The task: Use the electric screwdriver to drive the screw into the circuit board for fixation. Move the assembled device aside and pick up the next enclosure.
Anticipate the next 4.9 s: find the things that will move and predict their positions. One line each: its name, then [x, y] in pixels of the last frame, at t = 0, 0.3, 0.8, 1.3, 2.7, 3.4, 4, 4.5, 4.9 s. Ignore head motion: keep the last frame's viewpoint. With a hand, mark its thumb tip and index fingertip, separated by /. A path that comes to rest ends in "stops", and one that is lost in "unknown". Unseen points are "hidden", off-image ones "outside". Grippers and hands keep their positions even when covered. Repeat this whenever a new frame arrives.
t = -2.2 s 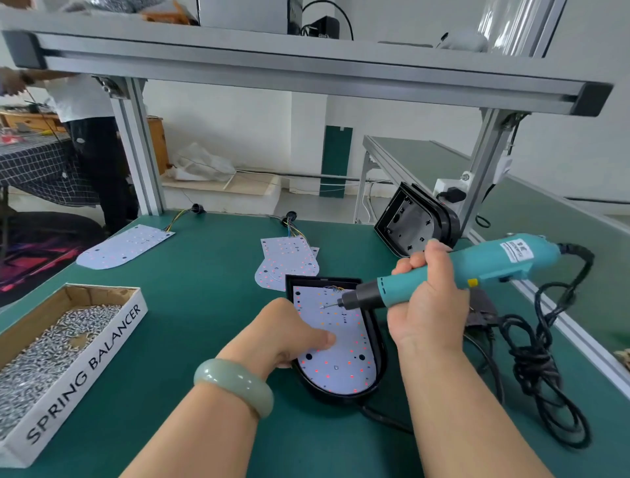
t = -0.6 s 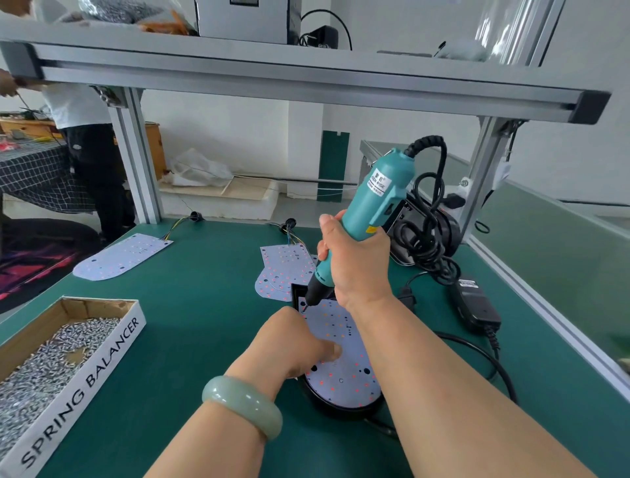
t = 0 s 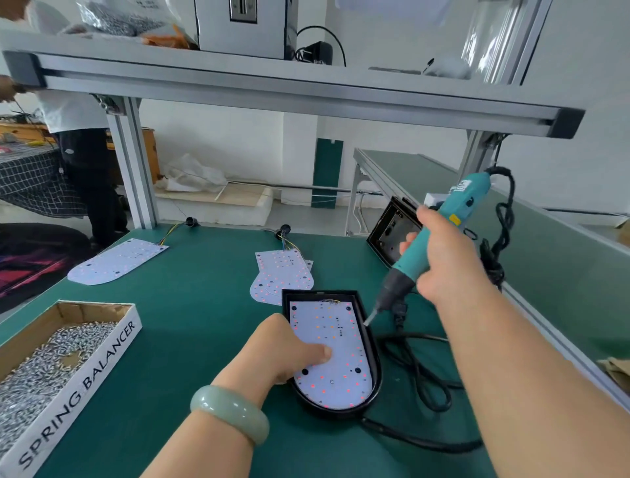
teal electric screwdriver: [431, 243] [460, 285] [466, 309] [459, 337] stops
assembled lamp with LED board and cable: [331, 352] [330, 352] [314, 355] [311, 330] [379, 242] [366, 266] hidden hidden hidden
left hand: [324, 347]/[308, 350] [324, 347]/[306, 349] [307, 356]/[292, 353] [303, 335]/[299, 328] [267, 312]/[252, 326] [249, 267]/[280, 278] unknown
right hand: [411, 211]/[417, 224] [436, 285]/[446, 284] [451, 317]/[461, 286] [363, 304]/[365, 306] [372, 265]/[372, 257] [374, 283]/[370, 273] unknown

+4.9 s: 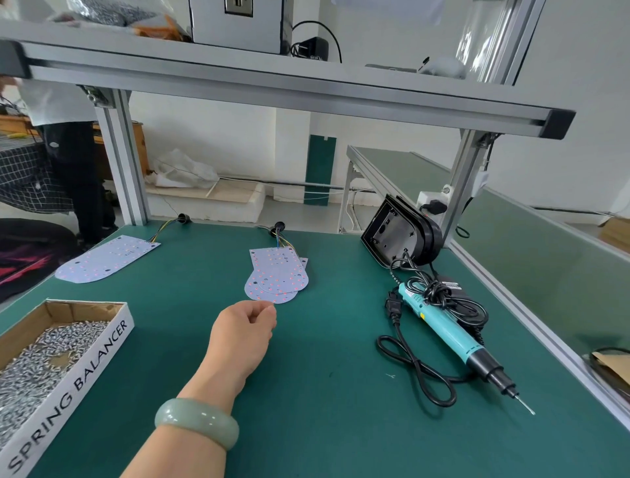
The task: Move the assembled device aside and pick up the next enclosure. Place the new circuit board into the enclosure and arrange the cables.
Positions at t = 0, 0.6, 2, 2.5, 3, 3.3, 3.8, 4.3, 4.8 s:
black plastic enclosure: [393, 234] [393, 234] [391, 236] [345, 222] [336, 309] [343, 325] [352, 322] [357, 323] [334, 325]
white LED circuit board with cable: [279, 270] [279, 270] [279, 270] [279, 270] [279, 270] [277, 269] [262, 271] [225, 228] [290, 278]

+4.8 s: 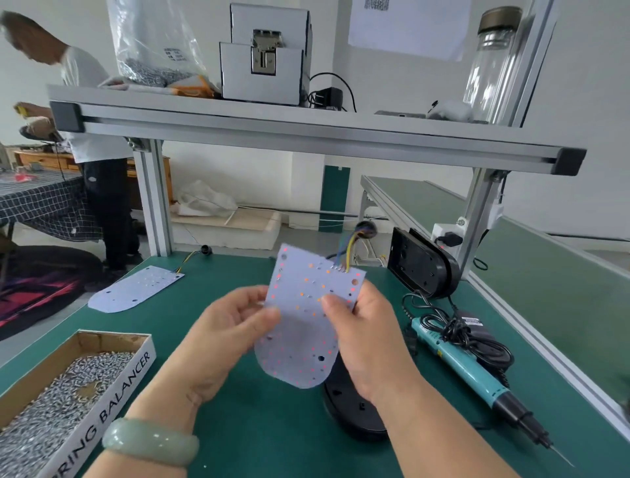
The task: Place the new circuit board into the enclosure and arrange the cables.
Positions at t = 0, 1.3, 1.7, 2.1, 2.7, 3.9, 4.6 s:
black plastic enclosure: [356, 389] [356, 389] [356, 389] [356, 389] [356, 389] [396, 333] [400, 332]
white LED circuit board with cable: [307, 315] hidden [172, 310] [220, 318] [234, 320] [278, 314] [281, 326]
right hand: [324, 297]/[318, 289] [233, 295]/[279, 228] [215, 323]/[210, 319] [295, 264]/[283, 268] [380, 257]/[362, 274] [397, 320]/[405, 300] [379, 326]/[396, 302]

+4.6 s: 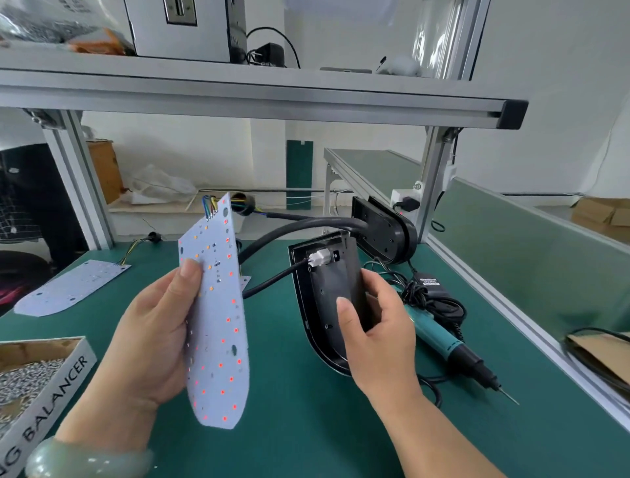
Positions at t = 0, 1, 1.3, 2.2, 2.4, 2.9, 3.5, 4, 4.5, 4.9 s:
black plastic enclosure: [333, 304] [301, 332] [299, 342] [283, 337] [305, 352] [254, 341] [293, 357] [306, 359] [297, 359] [290, 357]
white LED circuit board with cable: [215, 311] [267, 334] [264, 342] [243, 344] [267, 356] [200, 342] [252, 365] [274, 375] [272, 375] [260, 367]
left hand: [191, 260]/[230, 288] [239, 283]/[263, 291] [250, 290]/[271, 305] [233, 286]/[252, 305] [259, 298]/[285, 312] [204, 273]/[222, 307] [249, 300]/[275, 315] [265, 300]/[286, 318] [261, 304]/[283, 319] [263, 299]/[275, 309]
right hand: [334, 298]/[348, 272] [328, 291]/[302, 285] [291, 328]/[272, 334] [344, 318]/[320, 277] [292, 320]/[288, 289] [333, 298]/[319, 295] [340, 248]/[323, 250] [314, 283]/[320, 286] [301, 299]/[319, 296] [296, 265]/[297, 292]

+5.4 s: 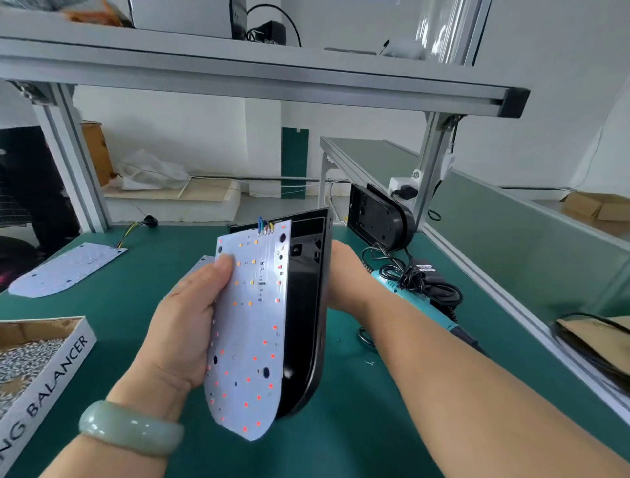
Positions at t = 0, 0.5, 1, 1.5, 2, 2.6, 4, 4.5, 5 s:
black plastic enclosure: [290, 313] [297, 328] [299, 317] [297, 315] [305, 304] [304, 278] [305, 285] [291, 314] [272, 305]
white LED circuit board with cable: [248, 328] [254, 347] [266, 353] [257, 362] [267, 346] [256, 284] [260, 322] [257, 319] [260, 314]
left hand: [231, 265]/[257, 267] [239, 274]/[267, 289] [260, 283]/[276, 291] [258, 290]/[277, 300] [263, 280]/[281, 295] [244, 270]/[242, 263] [249, 282]/[257, 265] [267, 277]/[269, 264] [231, 258]/[249, 266]
right hand: [302, 263]/[305, 276] [321, 206]/[303, 207] [291, 257]/[292, 260] [296, 270]/[291, 282] [298, 256]/[303, 261] [323, 228]/[301, 216] [316, 262]/[322, 268] [305, 287]/[302, 289] [306, 275]/[297, 244]

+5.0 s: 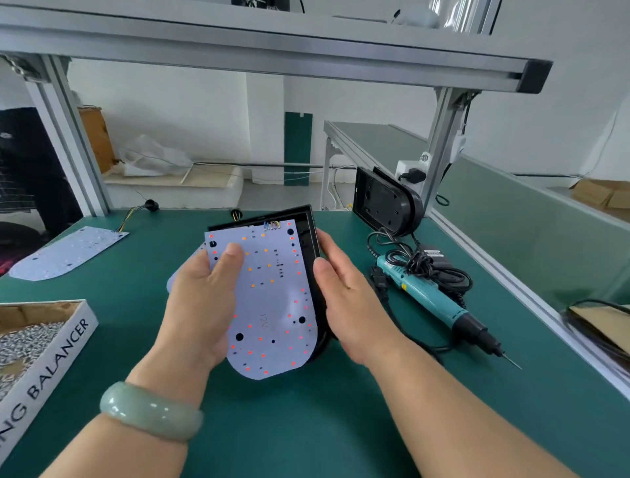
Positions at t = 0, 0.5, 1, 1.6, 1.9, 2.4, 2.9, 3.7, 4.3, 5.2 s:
black plastic enclosure: [276, 289] [275, 293] [281, 288] [301, 281] [291, 293] [300, 297] [298, 259] [281, 255] [278, 250] [245, 237]
white LED circuit board with cable: [264, 298] [269, 294] [279, 290] [299, 282] [291, 292] [299, 296] hidden hidden hidden hidden
left hand: [233, 240]/[252, 249] [245, 237]/[260, 257] [252, 237]/[216, 220] [278, 267]/[280, 258] [268, 236]/[272, 258] [272, 237]/[259, 264] [357, 279]/[320, 238] [274, 272]/[285, 257] [266, 271]/[241, 228] [269, 244]/[300, 255]
right hand: [311, 258]/[302, 226] [321, 259]/[296, 276] [324, 254]/[303, 272] [322, 258]/[318, 262] [312, 276]/[313, 269] [329, 246]/[316, 256] [291, 282]/[298, 258] [352, 264]/[342, 249] [310, 255]/[343, 286] [282, 274]/[292, 293]

